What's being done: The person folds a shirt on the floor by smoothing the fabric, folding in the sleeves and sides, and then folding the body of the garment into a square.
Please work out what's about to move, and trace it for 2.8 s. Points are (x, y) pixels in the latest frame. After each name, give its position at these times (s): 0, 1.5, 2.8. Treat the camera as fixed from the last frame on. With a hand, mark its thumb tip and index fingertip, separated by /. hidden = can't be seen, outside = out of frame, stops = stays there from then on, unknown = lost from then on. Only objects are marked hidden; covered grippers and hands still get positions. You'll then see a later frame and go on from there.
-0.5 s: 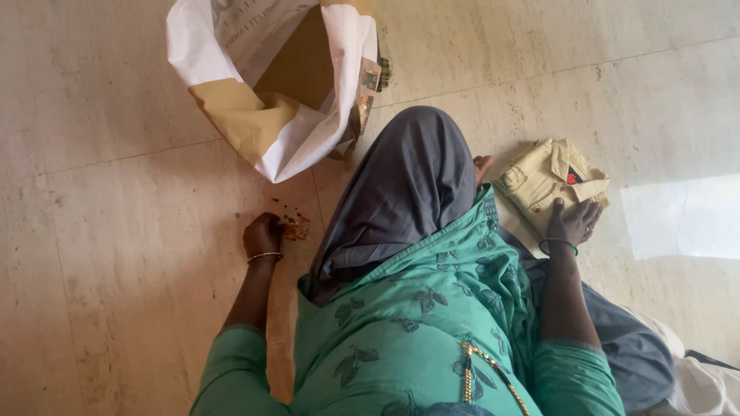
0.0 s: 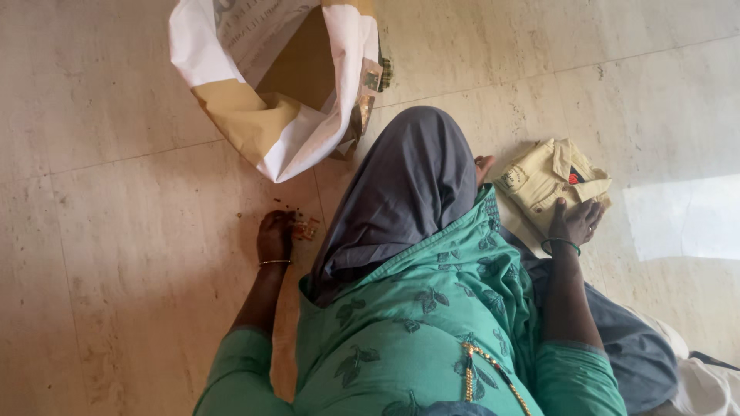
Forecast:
folded beige collared shirt: (550, 194) (550, 194) (590, 191)
left hand: (291, 224)/(294, 212) outside (550, 140)/(550, 147)
right hand: (558, 197)/(595, 196) (579, 218)/(605, 223) (645, 205)/(642, 189)

